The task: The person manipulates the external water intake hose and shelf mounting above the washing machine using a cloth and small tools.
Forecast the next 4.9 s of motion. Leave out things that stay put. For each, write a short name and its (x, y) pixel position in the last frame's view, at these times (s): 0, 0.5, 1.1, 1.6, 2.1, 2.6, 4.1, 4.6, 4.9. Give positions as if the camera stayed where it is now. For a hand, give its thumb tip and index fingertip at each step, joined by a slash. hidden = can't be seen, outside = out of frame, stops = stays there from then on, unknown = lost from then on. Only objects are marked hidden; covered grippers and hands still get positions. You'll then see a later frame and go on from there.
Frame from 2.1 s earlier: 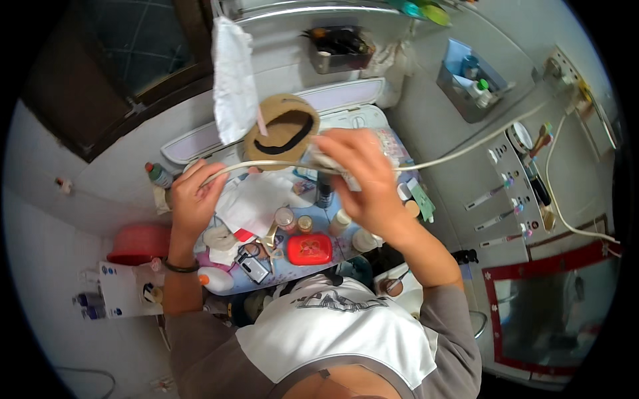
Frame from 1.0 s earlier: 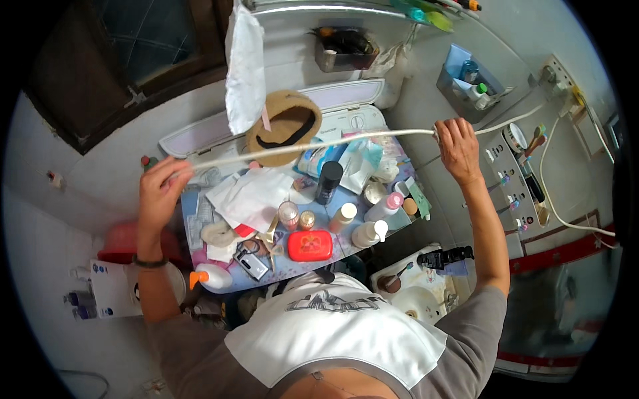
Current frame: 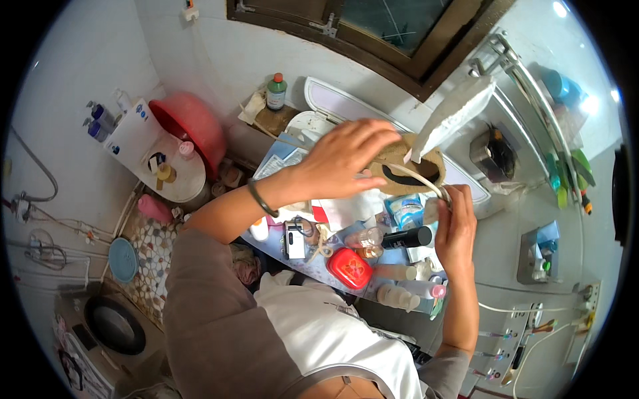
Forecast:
white power cable: (404, 170) (318, 194) (253, 250) (234, 187) (165, 149) (153, 137) (150, 131) (138, 127) (155, 135)
small grayish wiping cloth: (442, 199) (409, 246) (375, 314) (359, 303) (208, 167) (176, 159) (241, 199) (234, 200) (231, 200)
left hand: (380, 179)/(400, 136) (185, 191)/(179, 181) (216, 215)/(216, 184) (217, 162)/(214, 155) (140, 144)/(141, 140) (140, 129)/(141, 125) (142, 76)/(137, 94) (122, 76)/(125, 89) (123, 69)/(125, 84)
right hand: (441, 200)/(444, 186) (411, 238)/(412, 224) (376, 310)/(375, 297) (378, 299)/(366, 285) (207, 179)/(203, 149) (185, 158)/(176, 131) (250, 217)/(246, 186) (143, 144)/(147, 141) (226, 204)/(228, 205)

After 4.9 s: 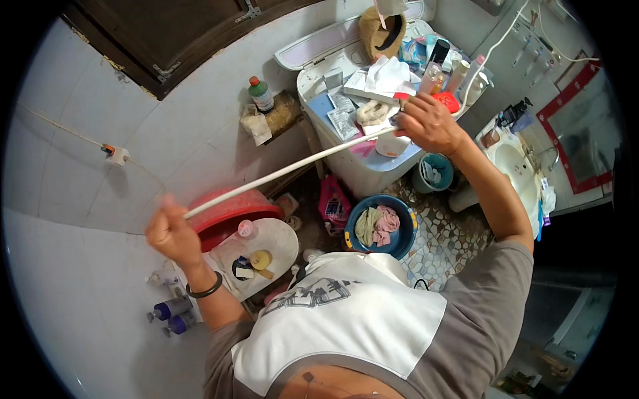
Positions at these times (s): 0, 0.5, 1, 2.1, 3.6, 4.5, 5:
white power cable: (300, 164) (338, 148) (352, 139) (307, 156) (214, 142) (218, 197) (123, 178)
small grayish wiping cloth: (399, 119) (471, 93) hidden (467, 81) (366, 108) (213, 149) (134, 185)
left hand: (167, 194)/(183, 209) (157, 189)/(179, 208) (181, 197)/(204, 215) (159, 186)/(175, 196) (127, 150)/(115, 168) (104, 157)/(101, 158) (92, 151)/(85, 175)
right hand: (397, 129)/(405, 120) (469, 101)/(465, 86) (208, 230)/(200, 200) (476, 70)/(475, 56) (371, 104)/(356, 95) (106, 172)/(118, 170) (131, 191)/(156, 187)

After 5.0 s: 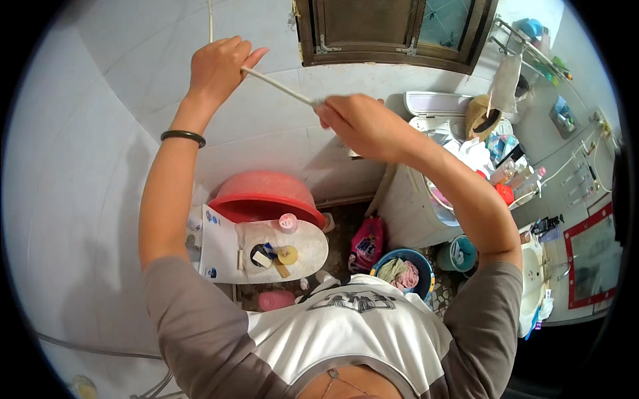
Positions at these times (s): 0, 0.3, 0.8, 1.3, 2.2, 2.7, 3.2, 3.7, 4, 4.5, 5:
white power cable: (295, 94) (342, 124) (342, 145) (368, 152) (349, 137) (347, 142) (333, 113) (257, 91) (332, 110) (259, 64) (383, 79)
small grayish wiping cloth: (319, 106) (404, 157) (381, 126) (301, 103) (457, 157) (399, 119) (382, 93) (334, 127) (235, 87) (325, 45) (577, 173)
left hand: (262, 49)/(235, 61) (230, 58)/(210, 71) (258, 35)/(232, 52) (247, 9)/(224, 25) (178, 60)/(171, 72) (201, 82)/(187, 95) (173, 56)/(157, 76) (183, 48)/(157, 81) (204, 41)/(188, 79) (138, 72)/(158, 95) (155, 70)/(161, 88)
right hand: (322, 108)/(333, 123) (408, 166)/(423, 167) (378, 118)/(372, 123) (274, 60)/(283, 96) (447, 137)/(450, 154) (400, 125)/(407, 123) (384, 97)/(389, 109) (285, 96)/(311, 138) (170, 57)/(198, 95) (321, 55)/(358, 75) (568, 147)/(574, 170)

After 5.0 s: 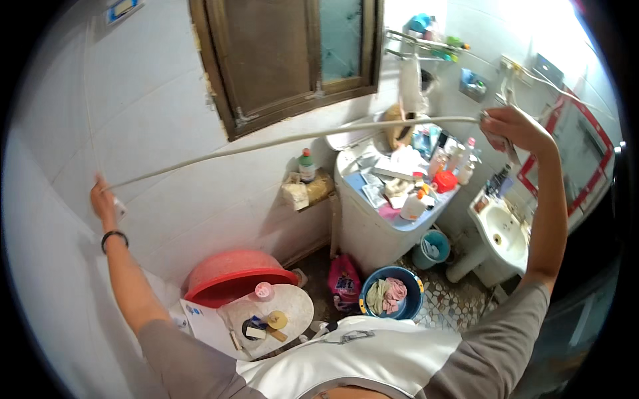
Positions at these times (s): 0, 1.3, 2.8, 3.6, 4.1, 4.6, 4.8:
white power cable: (310, 136) hidden hidden hidden (446, 69) (422, 59) (419, 53)
left hand: (99, 171)/(108, 189) (385, 105)/(375, 114) (347, 194)/(345, 195) (456, 256)/(455, 256) (456, 233)/(455, 233) (467, 207)/(467, 206) (470, 186)/(470, 184)

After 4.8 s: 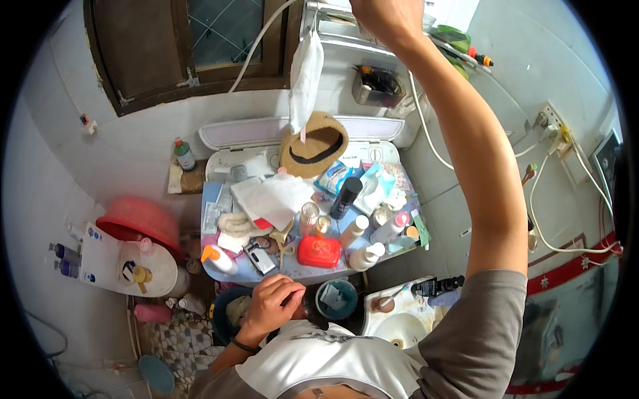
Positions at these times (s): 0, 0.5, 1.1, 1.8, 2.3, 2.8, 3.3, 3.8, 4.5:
white power cable: (268, 24) (289, 76) (356, 57) (356, 64) (355, 72) (349, 61) (325, 61) (341, 39) (310, 62)
small grayish wiping cloth: hidden (318, 70) (408, 20) (403, 23) (393, 21) (366, 15) (300, 11) (342, 2) (316, 7)
white drawstring pouch: (305, 80) (305, 80) (305, 80) (305, 80) (305, 80) (305, 80) (305, 80) (304, 81) (260, 108)
left hand: (300, 289)/(299, 287) (271, 100)/(268, 67) (312, 18)/(316, 0) (296, 17)/(318, 5) (294, 18)/(315, 4) (301, 24)/(319, 6) (285, 33)/(288, 6) (311, 16)/(305, 16) (274, 24)/(268, 29)
right hand: outside (322, 74)/(333, 69) (416, 24)/(414, 15) (408, 28)/(400, 23) (402, 31)/(399, 28) (379, 22)/(371, 15) (311, 6)/(304, 2) outside (323, 20)/(315, 14)

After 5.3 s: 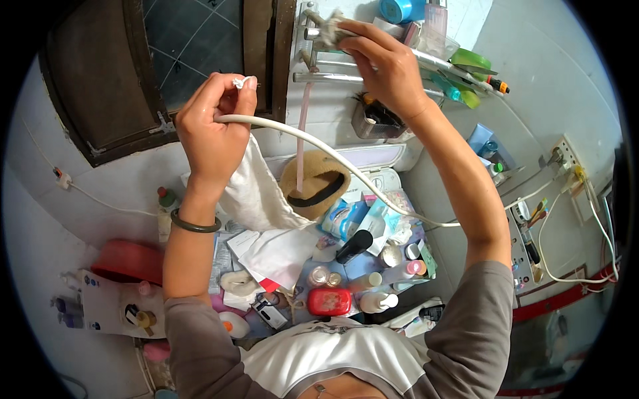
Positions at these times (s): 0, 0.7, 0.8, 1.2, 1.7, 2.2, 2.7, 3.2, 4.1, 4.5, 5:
white power cable: (310, 138) (311, 136) (312, 138) (317, 147) (325, 158) (340, 156) (324, 166) (332, 178) (334, 189) (335, 191) (337, 199)
small grayish wiping cloth: (332, 33) (314, 35) (290, 34) (295, 28) (428, 50) (373, 45) (402, 100) (376, 82) (358, 91) (387, 98) (401, 135)
white drawstring pouch: (255, 195) (268, 192) (265, 193) (255, 193) (266, 197) (274, 200) (266, 207) (275, 215) (268, 220) (281, 216) (273, 229)
folded paper banknotes: (361, 52) (361, 52) (361, 52) (361, 52) (361, 52) (361, 52) (361, 52) (361, 52) (354, 49) (369, 57) (378, 92)
left hand: (251, 77)/(244, 85) (256, 78)/(251, 84) (256, 78)/(252, 84) (255, 83)/(252, 89) (257, 90)/(251, 94) (287, 92)/(281, 96) (268, 107)/(263, 108) (279, 129)/(275, 127) (281, 144)/(276, 142) (280, 146)/(275, 143) (280, 155)/(275, 153)
right hand: (349, 46)/(341, 41) (325, 57)/(325, 50) (306, 56)/(306, 51) (307, 51)/(305, 42) (428, 58)/(427, 48) (384, 47)/(382, 39) (416, 84)/(413, 71) (357, 71)/(378, 49) (356, 56)/(364, 51) (382, 70)/(383, 59) (393, 108)/(395, 91)

